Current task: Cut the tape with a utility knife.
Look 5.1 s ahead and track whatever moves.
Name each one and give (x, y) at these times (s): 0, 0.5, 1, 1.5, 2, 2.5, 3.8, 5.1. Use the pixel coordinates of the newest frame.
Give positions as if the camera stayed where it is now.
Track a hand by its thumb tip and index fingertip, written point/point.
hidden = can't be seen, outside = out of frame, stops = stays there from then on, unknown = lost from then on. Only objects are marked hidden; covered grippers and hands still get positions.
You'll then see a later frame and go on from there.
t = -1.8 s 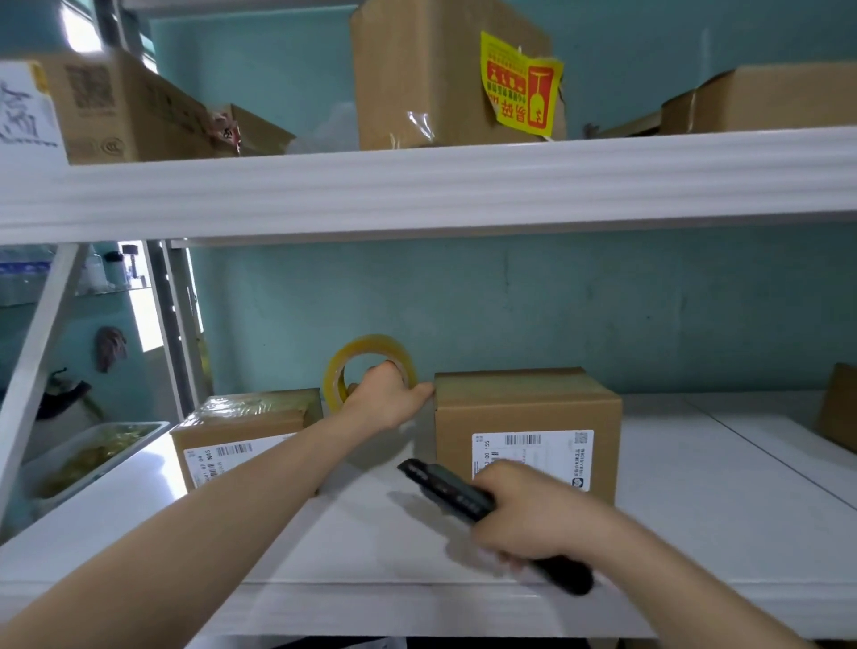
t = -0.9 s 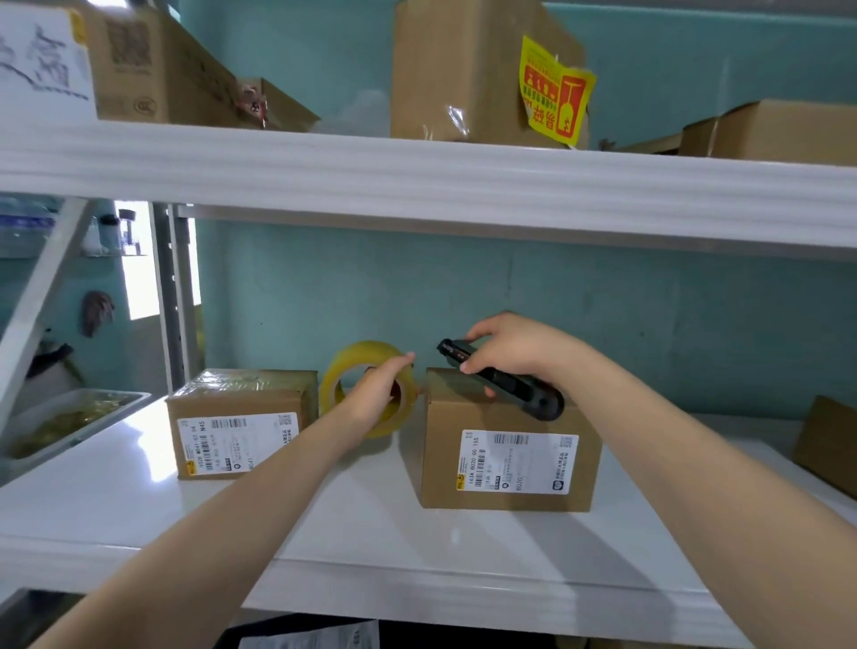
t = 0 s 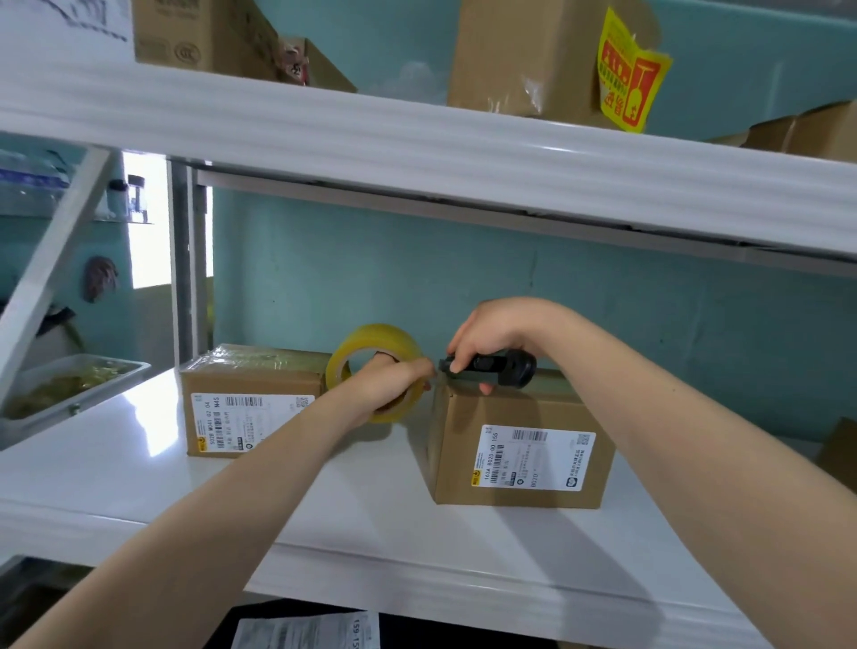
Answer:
yellowish tape roll: (376, 372) (365, 353) (362, 349) (351, 352) (352, 352) (351, 341) (355, 351) (344, 330)
black utility knife: (490, 365) (497, 370) (486, 357) (477, 357) (484, 351) (503, 331) (670, 511) hidden
left hand: (435, 371)/(434, 384) (425, 346)/(401, 368) (422, 350)/(396, 364) (425, 372)/(409, 382) (419, 362)/(407, 373) (421, 349)/(399, 351) (409, 361)/(395, 375) (398, 357)/(385, 361)
right hand: (448, 372)/(455, 365) (456, 377)/(461, 374) (447, 364)/(455, 365) (443, 356)/(443, 361) (449, 366)/(435, 371) (466, 342)/(452, 343) (647, 475)/(642, 488) (439, 394)/(428, 377)

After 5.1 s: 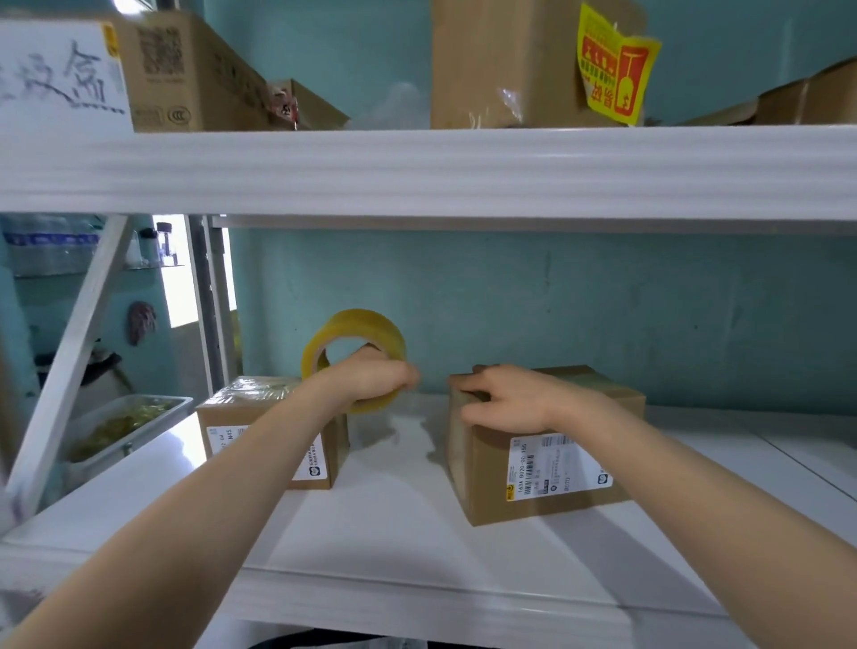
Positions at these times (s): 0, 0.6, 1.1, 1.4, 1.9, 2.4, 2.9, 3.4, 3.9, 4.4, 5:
yellowish tape roll: (354, 359) (374, 376) (335, 449) (329, 470) (348, 468) (368, 475) stops
larger cardboard box with white label: (546, 444) (546, 444) (546, 444) (546, 444) (546, 444) (546, 444) (567, 447) (556, 454) (564, 398) (548, 448) (529, 449)
left hand: (415, 376)/(402, 382) (447, 365)/(449, 371) (415, 438)/(396, 452) (394, 493)/(368, 511) (397, 494)/(376, 476) (586, 417)/(511, 322) (541, 438)/(510, 373) (525, 427)/(505, 375) (532, 329)/(472, 294) (522, 408)/(512, 420) (517, 402)/(499, 365)
right hand: (459, 410)/(448, 392) (442, 346)/(441, 379) (416, 456)/(416, 472) (409, 484)/(414, 501) (422, 491)/(431, 476) (669, 411)/(672, 428) (628, 416)/(639, 394) (664, 409)/(644, 363) (641, 397)/(618, 394) (587, 414)/(575, 433) (619, 420)/(617, 408)

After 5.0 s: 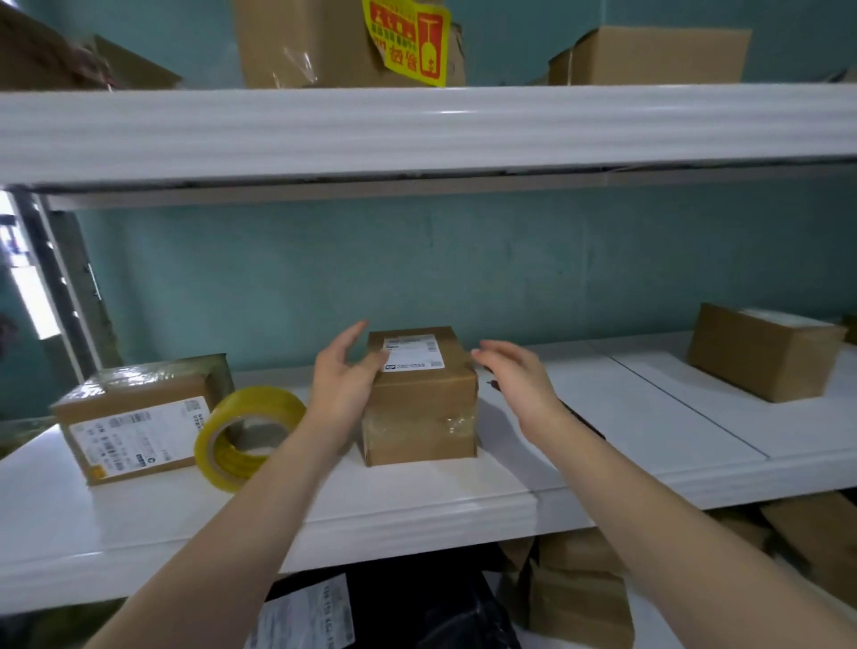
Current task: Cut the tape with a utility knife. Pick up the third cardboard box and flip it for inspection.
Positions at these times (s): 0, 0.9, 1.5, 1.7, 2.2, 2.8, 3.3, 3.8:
small labelled cardboard box with a hole: (766, 351) (766, 351) (766, 351) (766, 351) (762, 349) (728, 325) (699, 307) (699, 312)
left hand: (386, 349)/(369, 319) (545, 345)/(521, 311) (655, 324)/(642, 301) (693, 321)/(678, 301) (756, 330)/(700, 321) (763, 331)/(728, 297) (739, 346)/(694, 300) (741, 329)/(694, 304)
right hand: (472, 352)/(476, 344) (732, 321)/(723, 300) outside outside (815, 307)/(798, 316) (782, 325)/(777, 305) (771, 309)/(729, 292) (755, 305)/(745, 295)

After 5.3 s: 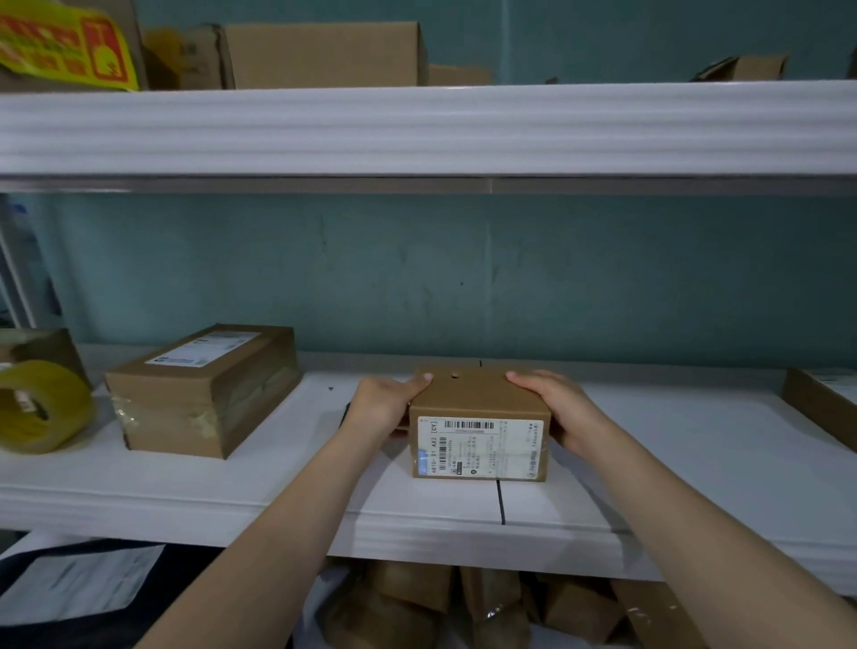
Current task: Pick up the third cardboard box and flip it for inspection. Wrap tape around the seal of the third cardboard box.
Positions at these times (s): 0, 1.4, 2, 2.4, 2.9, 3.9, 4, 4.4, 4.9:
yellowish tape roll: (37, 407) (1, 398) outside outside outside (337, 299) (336, 301) (325, 329) (332, 336)
left hand: (431, 371)/(417, 403) (78, 403)/(73, 413) (61, 380)/(2, 404) (29, 324)/(5, 336) outside (393, 287)/(377, 300) (411, 295)/(390, 309) (405, 307)/(375, 303) (387, 325)/(370, 315)
right hand: (503, 377)/(503, 383) (74, 412)/(65, 406) (82, 445)/(76, 436) (26, 425)/(52, 398) (39, 375)/(21, 388) (444, 316)/(440, 333) (472, 312)/(468, 328) (527, 325)/(525, 340) (530, 339)/(542, 347)

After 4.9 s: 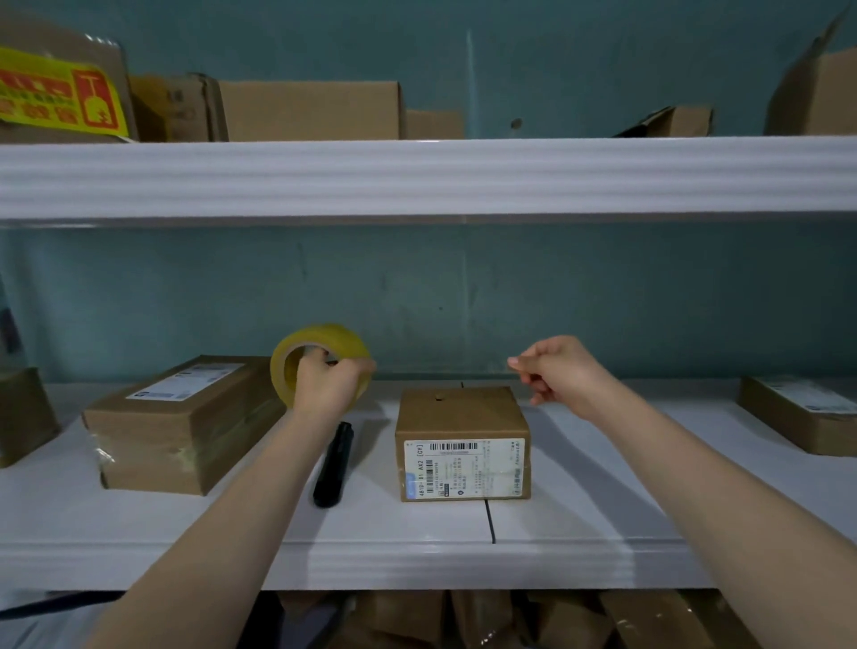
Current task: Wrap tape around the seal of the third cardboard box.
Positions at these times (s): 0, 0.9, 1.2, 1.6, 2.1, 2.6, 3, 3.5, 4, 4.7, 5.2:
yellowish tape roll: (320, 367) (317, 393) (321, 397) (343, 396) (342, 412) (346, 414) (346, 414) (327, 401) (347, 400) (384, 421) (383, 417)
small labelled cardboard box with a hole: (462, 444) (462, 444) (462, 444) (462, 444) (462, 444) (462, 444) (478, 456) (496, 431) (486, 433) (486, 443) (486, 443)
left hand: (372, 353)/(354, 344) (363, 388)/(358, 406) (368, 392)/(363, 413) (392, 390)/(380, 411) (392, 394)/(381, 419) (397, 396)/(383, 420) (399, 400)/(386, 425) (346, 348)/(349, 372) (399, 355)/(389, 380) (431, 390)/(429, 421) (433, 394)/(426, 423)
right hand: (508, 361)/(519, 368) (526, 393)/(532, 397) (523, 400)/(533, 406) (514, 413)/(509, 421) (508, 365)/(515, 358) (423, 401)/(422, 383) (411, 466)/(402, 390) (471, 406)/(455, 351) (503, 405)/(496, 363) (450, 396)/(461, 334) (427, 419)/(434, 357)

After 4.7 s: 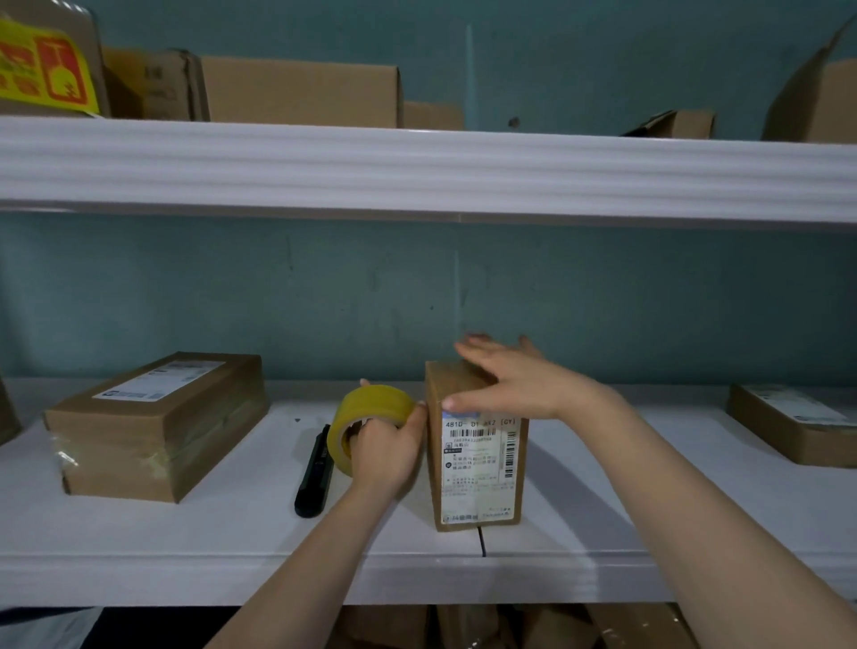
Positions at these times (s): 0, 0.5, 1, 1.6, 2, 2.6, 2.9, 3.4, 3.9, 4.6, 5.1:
yellowish tape roll: (371, 427) (370, 423) (373, 425) (327, 421) (306, 439) (332, 428) (357, 422) (332, 421) (352, 389) (378, 412) (371, 412)
small labelled cardboard box with a hole: (477, 448) (477, 448) (479, 448) (510, 446) (524, 447) (513, 462) (513, 462) (516, 456) (508, 424) (477, 431) (474, 439)
left hand: (421, 395)/(417, 426) (423, 400)/(415, 429) (422, 398)/(423, 421) (368, 376)/(361, 394) (343, 405)/(348, 426) (401, 415)/(328, 392) (416, 413)/(339, 363) (393, 389)/(378, 416) (395, 354)/(388, 369) (433, 361)/(431, 400) (427, 366)/(424, 387)
right hand: (442, 403)/(453, 337) (417, 427)/(425, 361) (462, 446)/(426, 362) (535, 442)/(511, 366) (563, 452)/(553, 386) (487, 409)/(509, 359) (460, 429)/(448, 391) (468, 465)/(442, 371) (511, 412)/(494, 342) (497, 376)/(495, 354) (421, 439)/(417, 365)

